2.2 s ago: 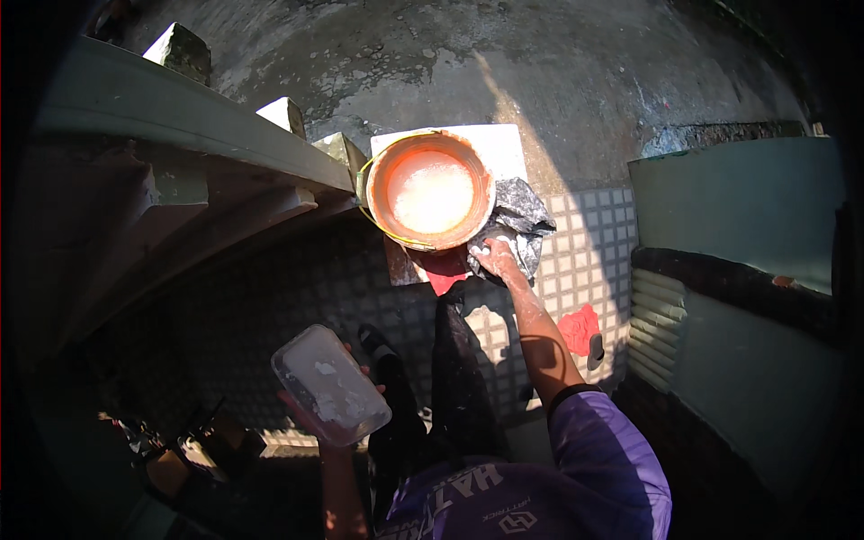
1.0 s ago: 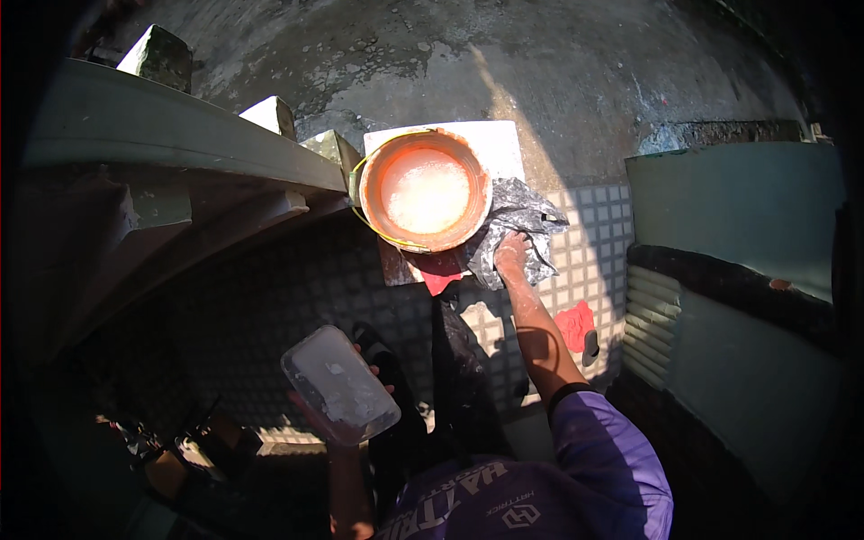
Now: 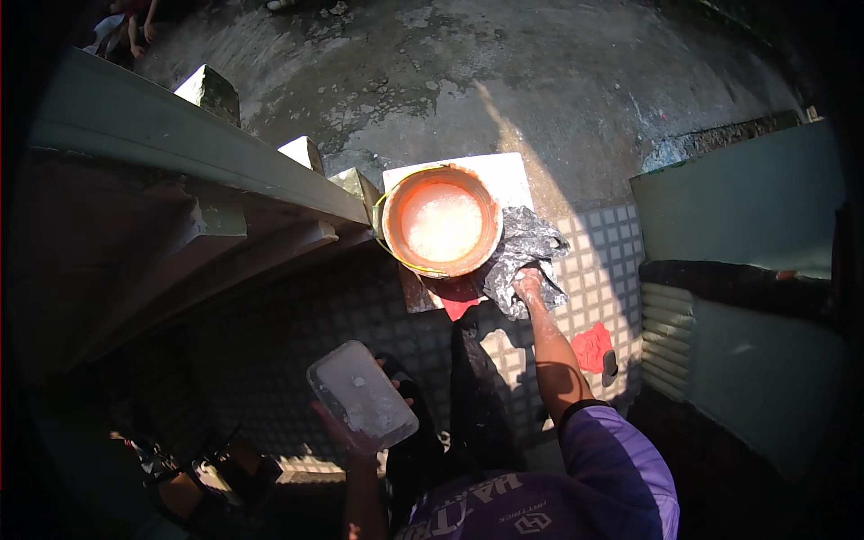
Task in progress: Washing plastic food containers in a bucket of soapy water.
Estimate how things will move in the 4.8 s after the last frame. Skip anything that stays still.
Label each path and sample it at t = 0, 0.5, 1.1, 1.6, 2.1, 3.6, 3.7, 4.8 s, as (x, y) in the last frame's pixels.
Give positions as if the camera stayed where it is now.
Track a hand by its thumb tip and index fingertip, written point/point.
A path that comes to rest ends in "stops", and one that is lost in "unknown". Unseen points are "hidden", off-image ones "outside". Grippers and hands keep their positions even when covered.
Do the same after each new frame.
clear rectangular plastic container: (362, 396) (383, 399) (372, 432) (361, 439) (350, 446) (353, 452) (354, 453) (369, 426)
black plastic bag of white powder: (522, 258) (527, 279) stops
left hand: (310, 403)/(360, 361) (323, 399)/(380, 366) (301, 417)/(369, 397) (288, 426)/(346, 403) (279, 433)/(338, 411) (281, 440)/(343, 419) (282, 441)/(343, 420) (307, 418)/(357, 394)
right hand: (511, 281)/(520, 274) (549, 294)/(549, 285) (406, 429)/(409, 406) (326, 415)/(322, 399) (348, 457)/(326, 441) (338, 468)/(306, 446) (341, 463)/(306, 444) (477, 397)/(475, 381)

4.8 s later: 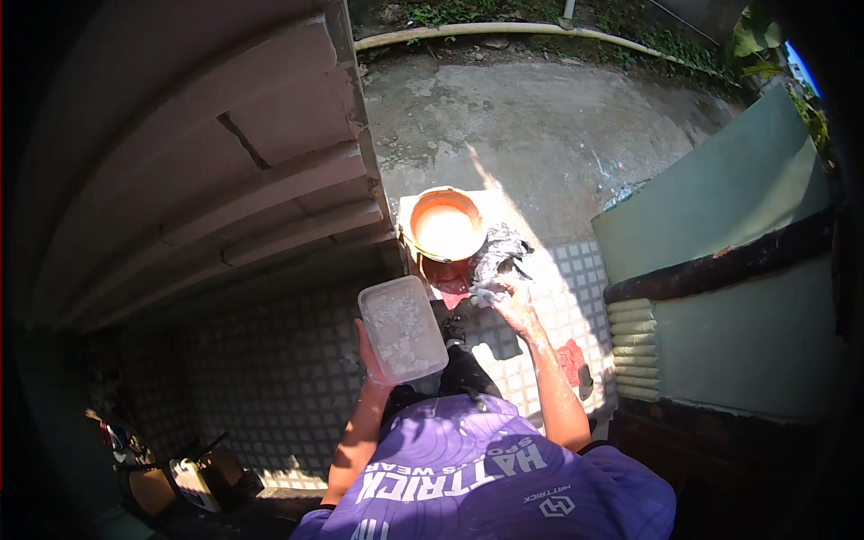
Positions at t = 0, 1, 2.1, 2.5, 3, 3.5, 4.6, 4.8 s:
clear rectangular plastic container: (402, 329) (399, 335) (390, 341) (394, 331) (389, 330) (381, 333) (390, 344) (389, 343)
left hand: (356, 321)/(395, 305) (358, 329)/(397, 311) (347, 333)/(393, 315) (339, 322)/(390, 305) (332, 322)/(385, 303) (327, 327)/(381, 303) (331, 338)/(387, 315) unknown
right hand: (479, 296)/(476, 289) (484, 294)/(488, 286) (520, 281)/(517, 272) (462, 294)/(454, 278) (397, 300)/(389, 289) (414, 344)/(397, 329) (384, 305)/(369, 301) (398, 314)/(378, 308)

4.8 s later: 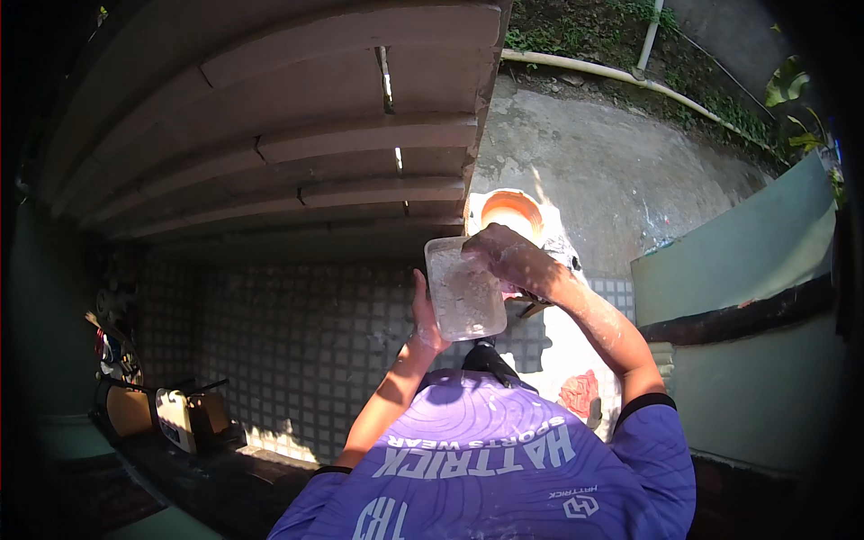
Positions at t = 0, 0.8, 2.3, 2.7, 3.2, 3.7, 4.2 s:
clear rectangular plastic container: (463, 290) (454, 292) (456, 298) (455, 291) (463, 273) (454, 263) (465, 266)
black plastic bag of white powder: (559, 261) (559, 261) (547, 281) (560, 260) stops
right hand: (484, 260)/(467, 251) (533, 263)/(531, 253) (543, 295)/(549, 293) (550, 273)/(551, 264) (487, 246)/(489, 235) (482, 270)/(472, 257) (447, 240)/(435, 224)

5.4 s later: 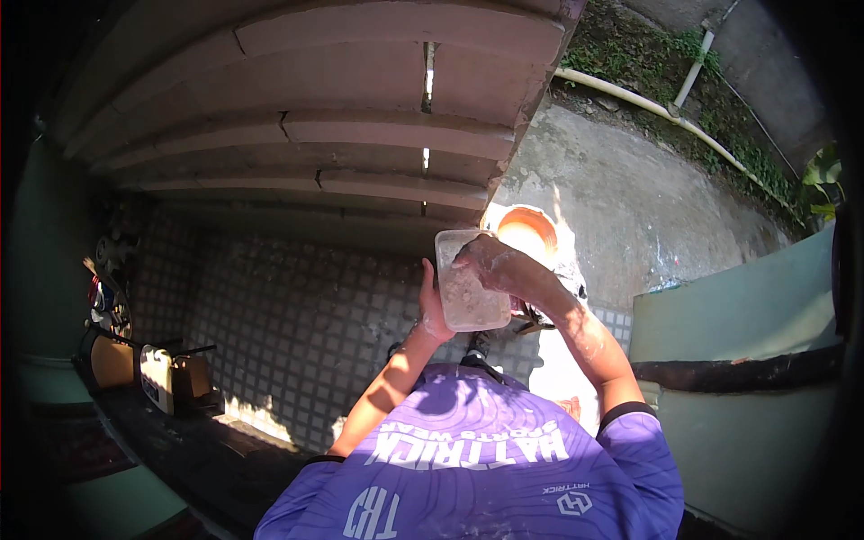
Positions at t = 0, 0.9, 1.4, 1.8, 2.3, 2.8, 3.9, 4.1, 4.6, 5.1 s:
clear rectangular plastic container: (473, 282) (461, 281) (439, 283) (469, 292) (482, 302) (470, 305) (475, 301) (480, 299) (476, 293) (471, 291)
black plastic bag of white powder: (570, 282) (570, 282) (570, 282) (570, 282) (559, 290) (537, 300) (563, 289) stops
left hand: (420, 259)/(474, 256) (417, 263)/(459, 255) (399, 266)/(435, 256) (443, 265)/(478, 268) (452, 279)/(487, 287) (442, 284)/(473, 289) (437, 277)/(471, 279) (439, 274)/(478, 277) (431, 270)/(476, 270) (426, 268)/(472, 264)
right hand: (479, 276)/(461, 263) (487, 277)/(479, 259) (537, 297)/(539, 293) (539, 322)/(539, 321) (528, 317)/(529, 318) (503, 321)/(502, 323) (558, 308)/(557, 300) (534, 295)/(532, 282) (481, 251)/(476, 253) (477, 278)/(469, 267)

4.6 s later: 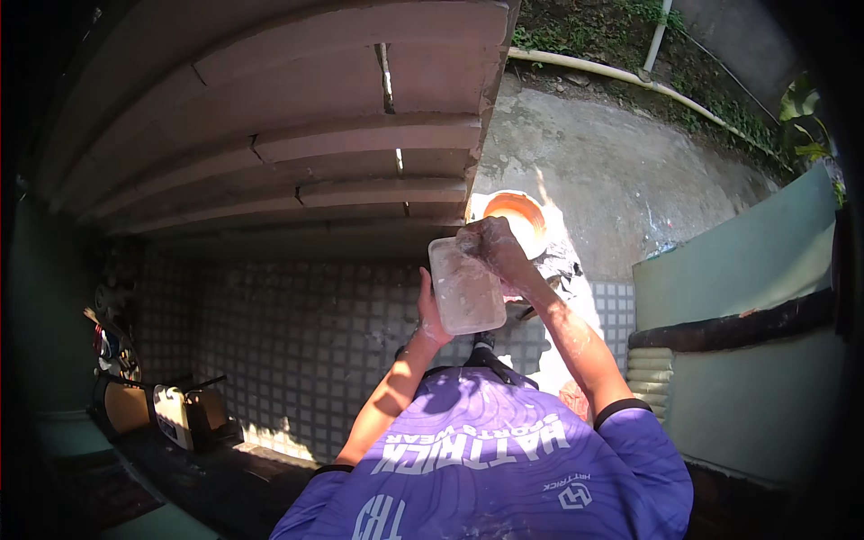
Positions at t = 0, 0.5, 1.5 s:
right hand: (466, 242)/(460, 245) (466, 270)/(456, 260) (452, 282)/(441, 275)

